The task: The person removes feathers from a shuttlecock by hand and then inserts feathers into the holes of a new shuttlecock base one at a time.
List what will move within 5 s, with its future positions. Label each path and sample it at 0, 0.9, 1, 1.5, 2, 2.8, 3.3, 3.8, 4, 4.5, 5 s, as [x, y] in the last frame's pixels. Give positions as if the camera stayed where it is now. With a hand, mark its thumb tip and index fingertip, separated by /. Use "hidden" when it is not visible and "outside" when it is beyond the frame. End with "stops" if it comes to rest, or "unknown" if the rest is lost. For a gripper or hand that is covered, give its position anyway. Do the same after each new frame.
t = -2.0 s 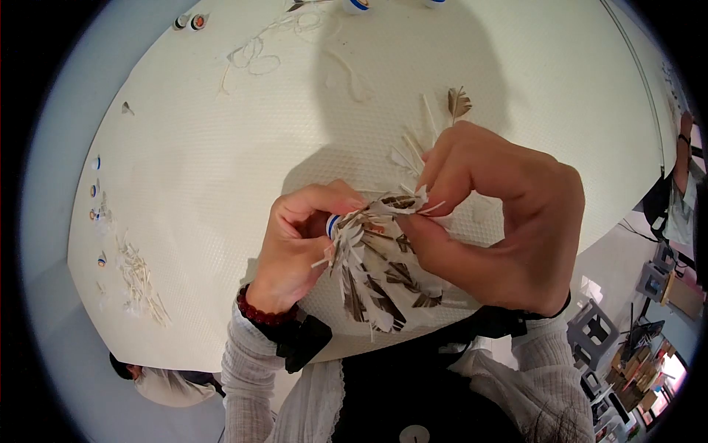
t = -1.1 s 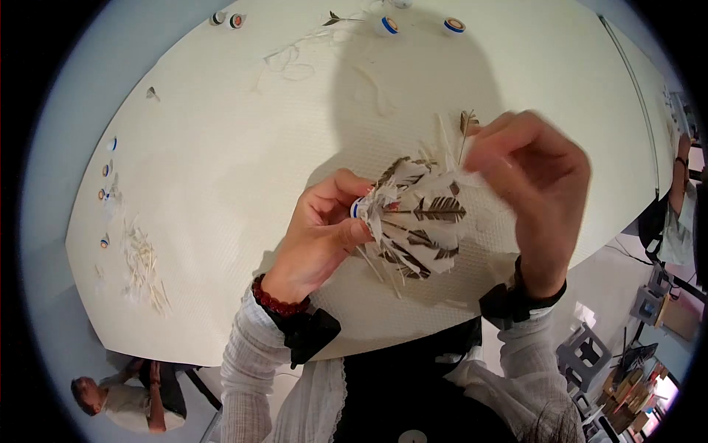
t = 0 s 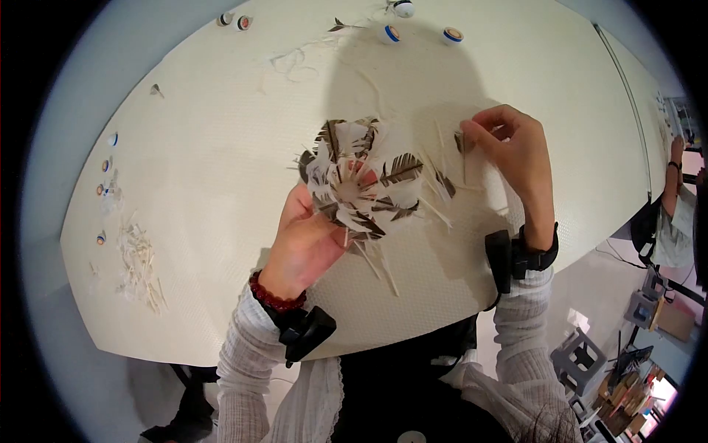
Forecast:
brown and white feathered shuttlecock: [354, 181] [332, 151] [331, 158] [317, 175] [314, 185] [336, 196] [338, 230] [362, 201] [378, 218] [381, 220] [385, 222]
brown striped feather: [460, 144] [417, 149] [414, 153] [412, 181] [417, 196] [411, 177] [405, 175] [442, 131] [458, 162] [420, 172] [399, 170]
left hand: [327, 206]/[354, 165] [339, 182]/[365, 149] [360, 202]/[369, 161] [362, 206]/[367, 208] [363, 222]/[358, 222] [357, 217]/[358, 206] [328, 214]/[322, 189] [371, 215]/[354, 182] [370, 208]/[358, 186] [372, 214]/[368, 187] [382, 215]/[364, 184]
right hand: [469, 127]/[478, 127] [432, 141]/[426, 141] [426, 148]/[423, 144] [424, 175]/[420, 166] [426, 187]/[421, 175] [443, 144]/[435, 153] [420, 179]/[392, 155] [442, 132]/[443, 132] [441, 162]/[447, 145] [401, 185]/[401, 158] [387, 175]/[412, 166]

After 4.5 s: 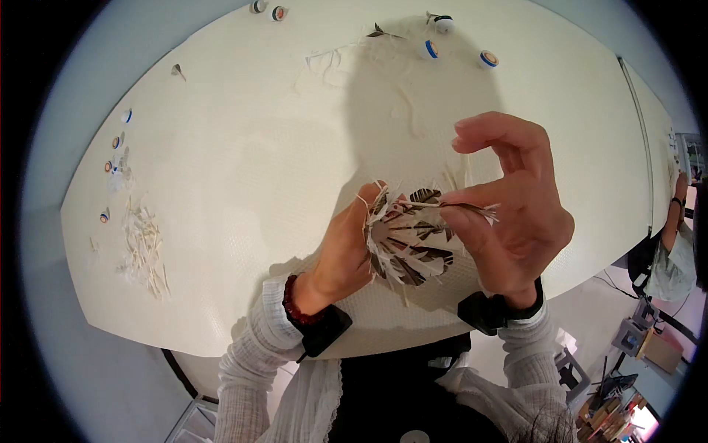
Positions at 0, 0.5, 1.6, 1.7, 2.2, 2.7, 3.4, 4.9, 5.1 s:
brown and white feathered shuttlecock: [407, 237] [410, 238] [462, 250] [459, 242] [484, 229] [492, 213] [512, 234] [593, 156] [598, 164]
brown striped feather: [462, 207] [441, 199] [422, 202] [422, 196] [422, 195] [427, 200] [414, 208] hidden hidden
left hand: [401, 231]/[397, 203] [408, 232]/[393, 200] [368, 201]/[397, 190] [363, 200]/[395, 189] [352, 188]/[402, 192] [378, 215]/[377, 213] [400, 234]/[378, 208] [375, 193]/[365, 165] [369, 191]/[360, 162]
right hand: [445, 218]/[451, 194] [430, 204]/[455, 199] [428, 214]/[440, 209] [425, 211]/[436, 206] [425, 211]/[434, 211] [439, 211]/[454, 207] [429, 216]/[442, 208] [554, 163]/[592, 147] [576, 180]/[597, 164]

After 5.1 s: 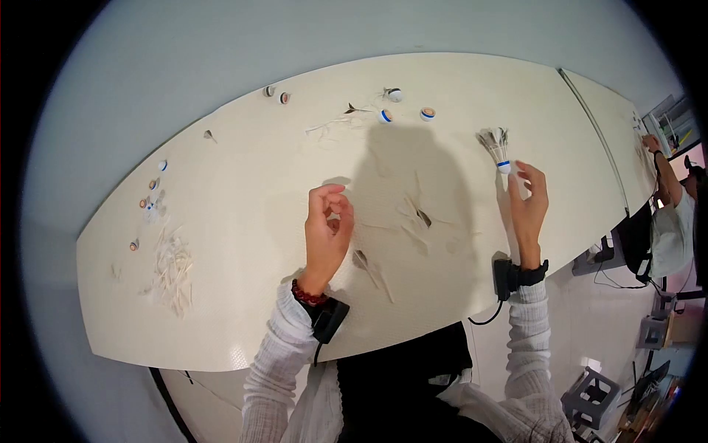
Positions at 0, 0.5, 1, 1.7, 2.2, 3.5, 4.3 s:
brown and white feathered shuttlecock: [497, 150] [505, 128] [539, 127] stops
brown striped feather: [361, 260] [361, 260] [361, 260] [343, 232] [364, 214] stops
dark brown and white feather: [425, 218] [425, 218] [425, 218] [381, 222] [381, 239] stops
left hand: [349, 209]/[342, 189] [328, 222]/[326, 207] [373, 326]/[380, 305] [359, 284]/[331, 241] [366, 267]/[362, 247] [126, 247]/[128, 242] [144, 217]/[144, 214]
right hand: [508, 178]/[523, 159] [499, 157]/[502, 134] [488, 220]/[500, 180] [405, 231]/[431, 174] [379, 196]/[379, 162] [452, 186]/[445, 178] [449, 184]/[442, 181]

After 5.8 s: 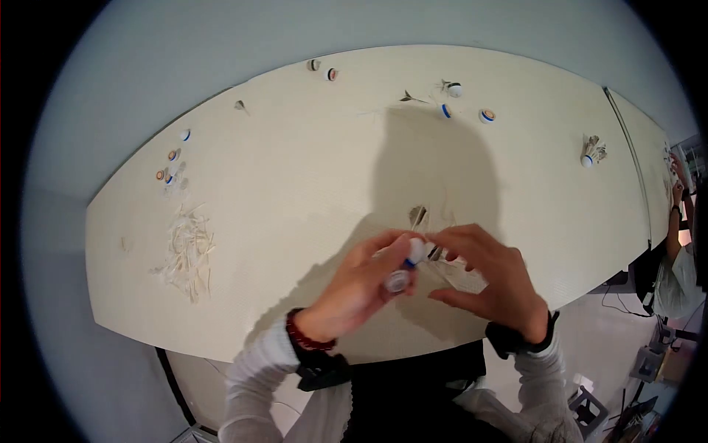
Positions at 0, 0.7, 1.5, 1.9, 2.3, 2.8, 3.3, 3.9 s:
white cork base with blue band: [414, 253] [473, 206] [468, 185] [461, 181] [470, 190] [488, 223] [471, 220] [475, 207]
white plastic shuttlecock frame: [397, 280] [430, 251] [417, 228] [418, 229] [425, 200] [446, 201] [433, 197] [424, 198]
left hand: [402, 236]/[419, 242] [431, 224]/[438, 225] [432, 241]/[425, 213] [432, 246]/[428, 214] [449, 227]/[417, 166] [462, 224]/[442, 173] [444, 217]/[433, 201] [437, 215]/[430, 204]
right hand: [440, 286]/[437, 239] [460, 252]/[463, 220] [442, 241]/[445, 218] [437, 245]/[441, 224] [444, 217]/[456, 194] [460, 209]/[452, 208] [470, 185]/[466, 192] [489, 169]/[485, 183]

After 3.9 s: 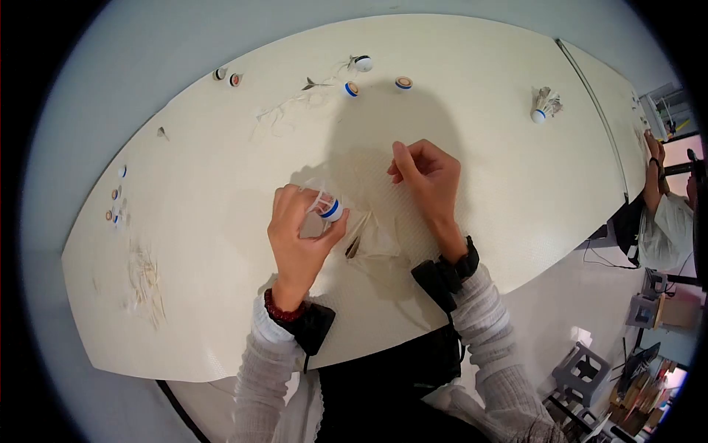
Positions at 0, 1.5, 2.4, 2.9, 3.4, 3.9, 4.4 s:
brown striped feather: hidden [330, 216] [380, 174] [399, 161] [399, 184] [399, 181] [400, 193]
white cork base with blue band: [332, 210] [270, 220] hidden hidden hidden hidden hidden
white plastic shuttlecock frame: [317, 197] [262, 207] [316, 211] [345, 215] [354, 216] [355, 221] [358, 227]
left hand: [340, 211]/[324, 202] [290, 190]/[279, 182] [350, 199]/[343, 203] [365, 233]/[341, 199] [355, 237]/[359, 194] [354, 240]/[365, 200] [355, 246]/[369, 205]
right hand: [398, 146]/[397, 162] [339, 208]/[333, 199] [363, 183]/[358, 174] [382, 162]/[385, 162] [376, 183]/[389, 170] [375, 184]/[389, 171] [373, 194]/[386, 178]

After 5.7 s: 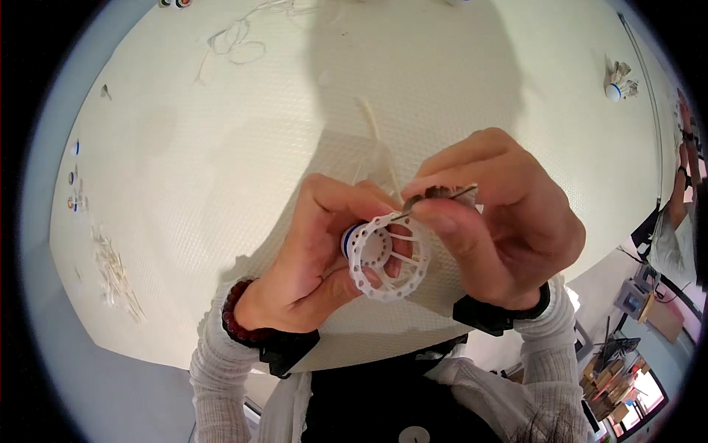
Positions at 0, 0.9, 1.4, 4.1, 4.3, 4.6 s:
right hand: [420, 213]/[433, 193] [433, 195]/[442, 188] [427, 204]/[441, 194] unknown

